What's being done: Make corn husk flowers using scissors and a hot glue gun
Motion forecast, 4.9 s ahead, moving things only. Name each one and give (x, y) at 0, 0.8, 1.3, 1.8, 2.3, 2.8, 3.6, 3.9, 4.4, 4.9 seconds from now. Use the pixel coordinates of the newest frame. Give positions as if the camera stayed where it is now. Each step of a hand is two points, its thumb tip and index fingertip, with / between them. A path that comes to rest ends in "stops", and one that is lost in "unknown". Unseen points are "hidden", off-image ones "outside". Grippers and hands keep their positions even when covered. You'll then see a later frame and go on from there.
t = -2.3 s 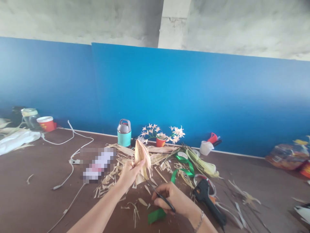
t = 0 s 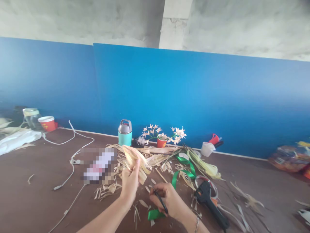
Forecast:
large dried corn husk: (138, 159) (139, 158) (140, 157) (142, 158) (145, 160) (145, 160) (148, 164) (157, 163) stops
black scissors: (159, 197) (161, 193) (162, 192) (162, 192) (162, 193) (163, 193) (166, 177) (167, 175) (167, 175) (171, 171)
left hand: (140, 160)/(137, 178) (141, 157)/(134, 171) (143, 158)/(135, 171) (146, 159)/(144, 169) (147, 161)/(146, 172) (147, 162)/(144, 174) (143, 164)/(137, 154) (142, 168)/(147, 167) (147, 190)/(150, 196) (150, 174)/(152, 170)
right hand: (147, 199)/(151, 199) (158, 199)/(156, 200) (159, 199)/(157, 200) (159, 200)/(157, 201) (158, 200)/(156, 201) (158, 200)/(158, 202) (167, 182)/(167, 178) (166, 183)/(168, 174) (168, 183)/(166, 176) (172, 176)/(167, 175)

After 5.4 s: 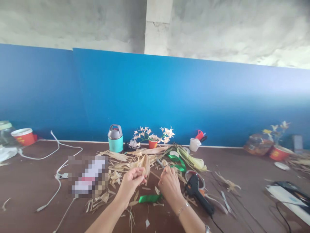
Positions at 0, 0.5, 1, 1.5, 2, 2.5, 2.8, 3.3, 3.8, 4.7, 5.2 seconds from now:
small corn husk petal: (144, 163) (145, 170) (149, 172) (146, 174) (155, 179) (150, 200) (154, 188) (158, 170) (157, 170) (150, 173) (149, 174)
small corn husk petal: (139, 163) (142, 167) (143, 167) (145, 172) (147, 177) (150, 184) hidden hidden hidden (144, 171) (144, 172)
left hand: (145, 177)/(144, 170) (145, 176)/(142, 170) (149, 179)/(150, 181) (145, 176)/(147, 180) (143, 180)/(150, 177) (142, 183)/(146, 182) (143, 183)/(147, 182) (143, 180)/(145, 181) (146, 183)/(152, 181) (145, 174)/(147, 177) (146, 175)/(148, 179)
right hand: (166, 178)/(162, 175) (155, 178)/(151, 169) (153, 176)/(148, 175) (151, 180)/(147, 176) (156, 183)/(154, 181) (160, 192)/(152, 188) (158, 187)/(154, 187) (158, 174)/(160, 185) (157, 174)/(158, 184) (152, 180)/(146, 174) (152, 180)/(145, 178)

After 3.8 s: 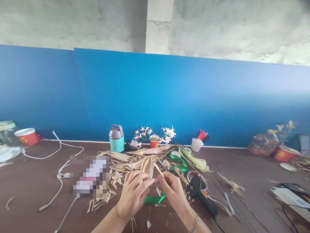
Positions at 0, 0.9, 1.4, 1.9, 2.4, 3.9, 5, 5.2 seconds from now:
small corn husk petal: (159, 170) (151, 173) (151, 175) (145, 174) (146, 168) (145, 169) (146, 174) (145, 171)
left hand: (147, 184)/(154, 181) (146, 174)/(148, 177) (147, 176)/(149, 180) (146, 177)/(144, 185) (145, 177)/(143, 185) (145, 176)/(144, 185) (145, 176)/(146, 181) (144, 178)/(144, 184)
right hand: (159, 175)/(160, 185) (154, 180)/(148, 174) (153, 180)/(146, 178) (154, 185)/(145, 174) (165, 184)/(154, 167) (160, 189)/(147, 171) (152, 182)/(146, 173) (154, 184)/(145, 174)

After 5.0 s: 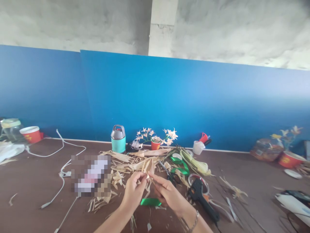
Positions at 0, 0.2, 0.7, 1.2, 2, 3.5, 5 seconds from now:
small corn husk petal: (147, 175) (146, 172) (144, 171) (139, 171) hidden hidden hidden
small corn husk petal: (144, 168) (144, 168) (143, 168) (137, 169) hidden hidden hidden
small corn husk petal: hidden hidden hidden (146, 195) (150, 183) (154, 174) (148, 177)
left hand: (146, 177)/(147, 183) (145, 179)/(145, 185) (144, 177)/(143, 185) (138, 174)/(140, 180) (146, 195)/(146, 196) (148, 182)/(152, 183) (150, 180)/(151, 187)
right hand: (153, 184)/(147, 174) (155, 186)/(146, 176) (159, 194)/(145, 174) (165, 188)/(152, 175) (160, 189)/(155, 185) (155, 179)/(159, 188) (154, 182)/(147, 179)

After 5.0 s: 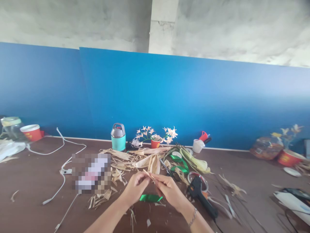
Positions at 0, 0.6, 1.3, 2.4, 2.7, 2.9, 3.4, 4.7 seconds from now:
small corn husk petal: hidden hidden (158, 190) (158, 190) (157, 182) (157, 168) (155, 168) (149, 172)
left hand: (150, 178)/(151, 184) (146, 177)/(147, 184) (146, 175)/(145, 184) (143, 179)/(145, 186) (139, 183)/(143, 183) (140, 178)/(144, 177) (151, 180)/(152, 185) (147, 179)/(144, 185)
right hand: (154, 180)/(147, 176) (158, 190)/(145, 171) (163, 179)/(156, 164) (160, 183)/(160, 183) (161, 186)/(161, 189) (159, 176)/(162, 183) (158, 173)/(157, 178) (163, 184)/(153, 168)

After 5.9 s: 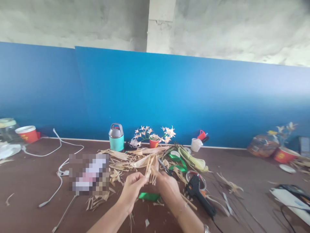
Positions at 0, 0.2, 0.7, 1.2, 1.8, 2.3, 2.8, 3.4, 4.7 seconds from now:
small corn husk petal: (149, 170) (142, 176) hidden hidden hidden hidden hidden hidden hidden
small corn husk petal: hidden hidden hidden (150, 174) (151, 171) (146, 175) (142, 173) (148, 176) hidden
left hand: (146, 177)/(143, 184) (141, 177)/(142, 183) (136, 180)/(138, 183) (138, 184)/(140, 187) (149, 182)/(151, 183) (147, 178)/(148, 182) (146, 179)/(143, 183) (147, 174)/(146, 180) (138, 177)/(142, 180)
right hand: (162, 182)/(152, 166) (162, 174)/(156, 161) (156, 177)/(152, 175) (154, 179)/(151, 180) (153, 178)/(154, 184) (151, 180)/(145, 175) (157, 187)/(145, 172) (154, 180)/(150, 167) (166, 178)/(155, 162)

